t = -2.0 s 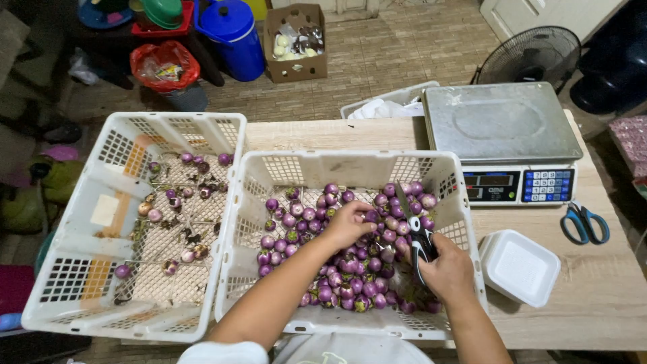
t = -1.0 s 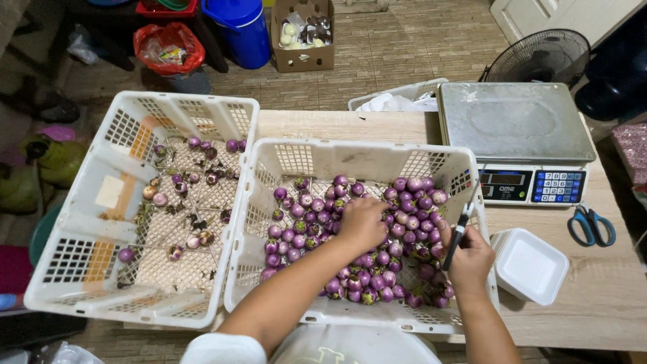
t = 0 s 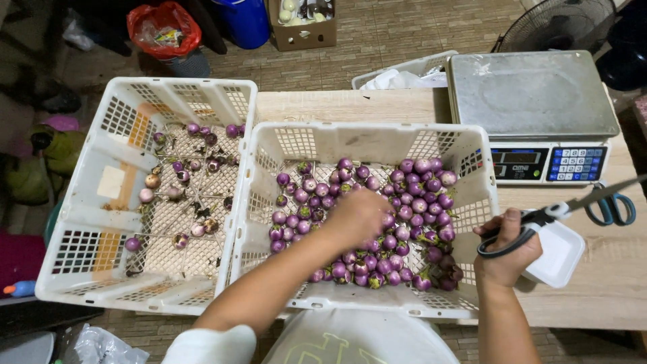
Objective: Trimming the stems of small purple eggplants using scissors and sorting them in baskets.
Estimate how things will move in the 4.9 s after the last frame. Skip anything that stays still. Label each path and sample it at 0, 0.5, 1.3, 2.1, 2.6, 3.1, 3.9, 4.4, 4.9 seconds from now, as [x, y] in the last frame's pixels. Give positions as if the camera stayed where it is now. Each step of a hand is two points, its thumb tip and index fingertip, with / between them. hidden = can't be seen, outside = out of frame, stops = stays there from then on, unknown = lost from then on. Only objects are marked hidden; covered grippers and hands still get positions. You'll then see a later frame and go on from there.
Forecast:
black and white scissors: [554, 212] [512, 204] [401, 225] [453, 194] [432, 200] [416, 210] [416, 211] [454, 189] [425, 204]
small purple eggplant: hidden [420, 225] [369, 210] hidden hidden hidden hidden hidden hidden
small purple eggplant: hidden hidden hidden hidden [392, 176] [388, 196] [390, 195] hidden hidden
left hand: [373, 216]/[394, 215] [428, 238]/[424, 217] [381, 223]/[376, 202] [389, 198]/[393, 181] [400, 184]/[396, 169] [397, 203]/[388, 187] [397, 202]/[393, 188] [421, 198]/[420, 184] [403, 192]/[402, 171]
right hand: [514, 209]/[504, 219] [479, 208]/[480, 220] [399, 252]/[420, 228] [433, 227]/[441, 232] [417, 221]/[444, 223] [420, 236]/[435, 243] [423, 239]/[435, 226] [431, 215]/[447, 230] [424, 234]/[446, 218]

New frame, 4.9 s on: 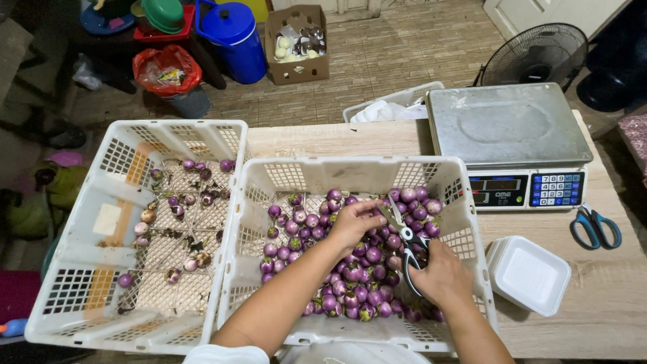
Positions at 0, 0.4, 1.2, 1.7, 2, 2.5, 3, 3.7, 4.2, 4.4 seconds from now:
black and white scissors: [406, 234] [397, 241] [443, 223] [459, 231] [417, 237] [389, 247] [431, 220] [419, 229] [396, 240] [395, 240]
small purple eggplant: [375, 212] [371, 227] hidden hidden hidden hidden hidden hidden hidden hidden
small purple eggplant: hidden hidden [414, 208] [369, 217] [353, 224] [364, 242] hidden hidden hidden hidden
small purple eggplant: hidden hidden hidden hidden hidden hidden hidden [388, 212] [369, 225] [368, 228]
left hand: [384, 222]/[383, 202] [379, 234]/[370, 215] [422, 212]/[421, 211] [370, 230]/[374, 211] [360, 241]/[351, 216] [370, 250]/[364, 231] [359, 245]/[360, 220] [394, 219]/[391, 205] [377, 233]/[375, 219] [374, 234]/[373, 219]
right hand: [406, 264]/[428, 247] [404, 271]/[419, 255] [424, 243]/[428, 251] [435, 239]/[436, 246] [399, 262]/[413, 243] [377, 276]/[398, 269] [424, 261]/[424, 250] [400, 249]/[425, 257] [394, 266]/[412, 251] [401, 266]/[415, 251]

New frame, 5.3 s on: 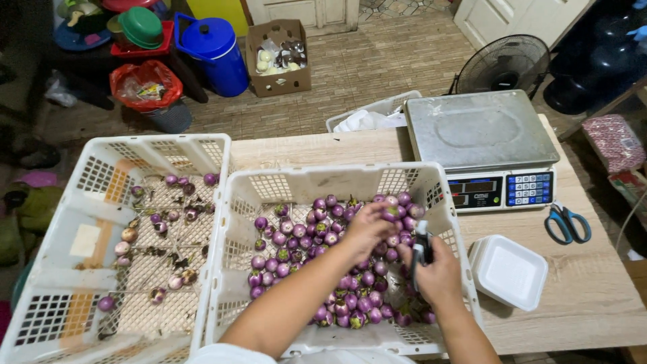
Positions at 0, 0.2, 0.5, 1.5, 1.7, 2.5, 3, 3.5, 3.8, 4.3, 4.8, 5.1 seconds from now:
black and white scissors: [422, 229] [388, 240] [380, 248] [529, 240] [526, 238] [459, 233] [372, 314] [377, 340] [421, 335] [492, 338] [484, 330] [451, 324]
small purple eggplant: [389, 212] [356, 220] [352, 236] hidden hidden hidden hidden hidden hidden hidden hidden hidden
small purple eggplant: hidden hidden hidden hidden hidden [380, 250] [337, 298] [341, 303] hidden hidden hidden hidden
small purple eggplant: hidden hidden hidden hidden hidden hidden hidden hidden hidden [395, 277] [433, 294] [410, 307]
left hand: [393, 226]/[390, 207] [362, 230]/[361, 208] [361, 243]/[362, 229] [407, 258]/[418, 241] [422, 253]/[423, 243] [385, 259]/[384, 236] [346, 309]/[351, 286] [342, 321]/[350, 302] [376, 265]/[385, 260] [410, 295]/[410, 277] [443, 308]/[427, 285] [429, 322]/[415, 303]
right hand: [399, 249]/[413, 250] [377, 264]/[403, 263] [393, 278]/[401, 255] [511, 247]/[477, 244] [505, 245]/[474, 244] [429, 245]/[432, 252] [356, 351]/[397, 336] outside [402, 363]/outside outside outside/[505, 352] [451, 363]/[483, 358]

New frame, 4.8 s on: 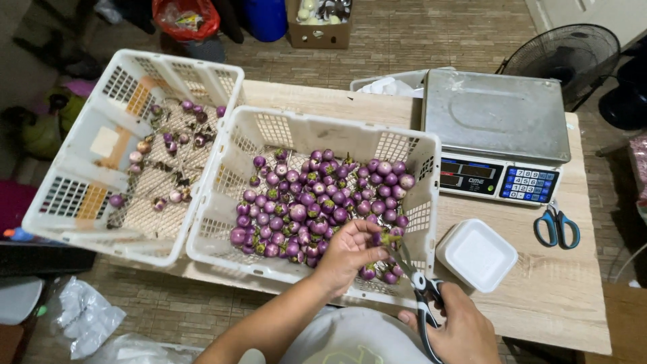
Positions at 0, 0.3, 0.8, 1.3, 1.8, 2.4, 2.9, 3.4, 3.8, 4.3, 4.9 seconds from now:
black and white scissors: [419, 281] [391, 270] [420, 266] [426, 285] [411, 281] [401, 283] [436, 282] [406, 279] [400, 282] [411, 286] [451, 285]
small purple eggplant: [379, 239] [357, 246] hidden hidden hidden hidden hidden hidden hidden hidden hidden
small purple eggplant: hidden hidden hidden [383, 228] [376, 244] [359, 246] hidden hidden hidden hidden hidden
small purple eggplant: hidden hidden hidden hidden hidden hidden [388, 229] [377, 249] [372, 255] [378, 257] hidden
left hand: [383, 251]/[377, 230] [369, 261]/[363, 244] [355, 234]/[370, 218] [382, 241]/[388, 224] [377, 258]/[385, 232] [358, 258]/[371, 234] [384, 241]/[396, 230] [381, 262]/[389, 242] [376, 266]/[382, 254] [378, 275]/[389, 262] [400, 228]/[412, 213]
right hand: [402, 312]/[432, 304] [378, 299]/[409, 303] [407, 290]/[419, 301] [408, 306]/[438, 320] [390, 306]/[429, 312] [392, 308]/[413, 322] [419, 303]/[439, 319] [389, 301]/[423, 306] [392, 309]/[421, 325] [399, 312]/[421, 317] [428, 307]/[447, 329]

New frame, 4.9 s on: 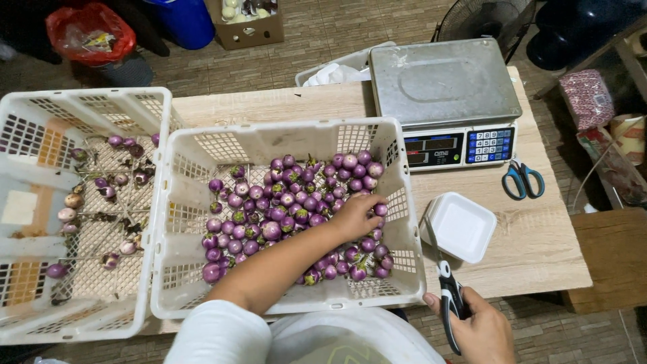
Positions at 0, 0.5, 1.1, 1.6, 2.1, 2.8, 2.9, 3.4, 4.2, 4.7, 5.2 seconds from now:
black and white scissors: [444, 269] [412, 271] [392, 262] [434, 241] [442, 265] [393, 265] [394, 262] [426, 255] [410, 261] [396, 256] [428, 244]
small purple eggplant: [380, 209] [355, 220] [356, 243] hidden hidden hidden hidden hidden hidden hidden hidden
small purple eggplant: hidden hidden hidden hidden [370, 228] [359, 248] [359, 246] hidden hidden hidden hidden
small purple eggplant: hidden hidden hidden hidden hidden hidden hidden hidden [367, 229] [362, 243] hidden
left hand: [380, 221]/[388, 202] [357, 233]/[358, 211] [361, 253]/[363, 237] [364, 244]/[372, 236] [370, 243]/[375, 218] [360, 253]/[361, 243] [358, 254]/[364, 240] [375, 241]/[382, 236] [370, 241]/[374, 218] [364, 253]/[366, 230] [384, 273]/[387, 264]
right hand: [428, 298]/[451, 314] [394, 307]/[424, 297] [389, 298]/[418, 293] [422, 273]/[433, 275] [423, 295]/[454, 308] [386, 301]/[424, 303] [391, 293]/[418, 305] [417, 288]/[435, 292] [394, 294]/[434, 291] [399, 286]/[424, 289] [421, 273]/[438, 279]

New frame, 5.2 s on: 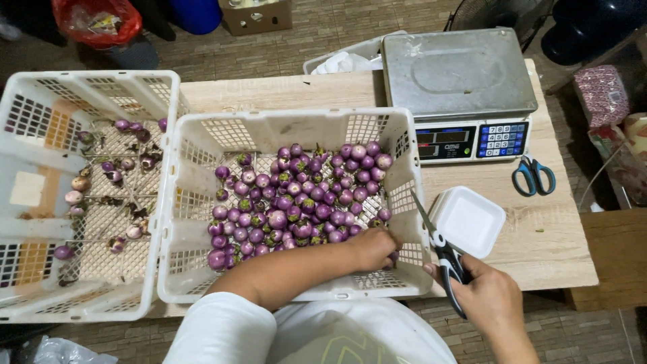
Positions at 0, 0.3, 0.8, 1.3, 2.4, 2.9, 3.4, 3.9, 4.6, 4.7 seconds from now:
black and white scissors: [438, 240] [448, 245] [434, 242] [456, 250] [453, 247] [475, 252] [472, 264] [474, 256] [470, 268] [466, 267]
small white and purple eggplant: hidden [393, 236] [376, 203] [381, 230] [275, 174] [69, 229] stops
small purple eggplant: hidden hidden hidden hidden hidden hidden [384, 238] [295, 233] [120, 224] [120, 224]
left hand: [391, 267]/[394, 258] [390, 243]/[399, 234] [369, 216]/[369, 191] [389, 229]/[384, 186] [305, 180]/[284, 159] [357, 210]/[367, 195] [381, 251]/[389, 239] [79, 147]/[31, 140] [388, 267]/[394, 263] [377, 267]/[388, 264]
right hand: [430, 269]/[447, 275] [435, 273]/[449, 274] [418, 269]/[433, 275] [432, 268]/[441, 273] [432, 271]/[449, 285] [452, 273]/[464, 288] [449, 287]/[462, 300] [453, 279]/[463, 297] [449, 292]/[463, 308] [446, 288]/[462, 307]

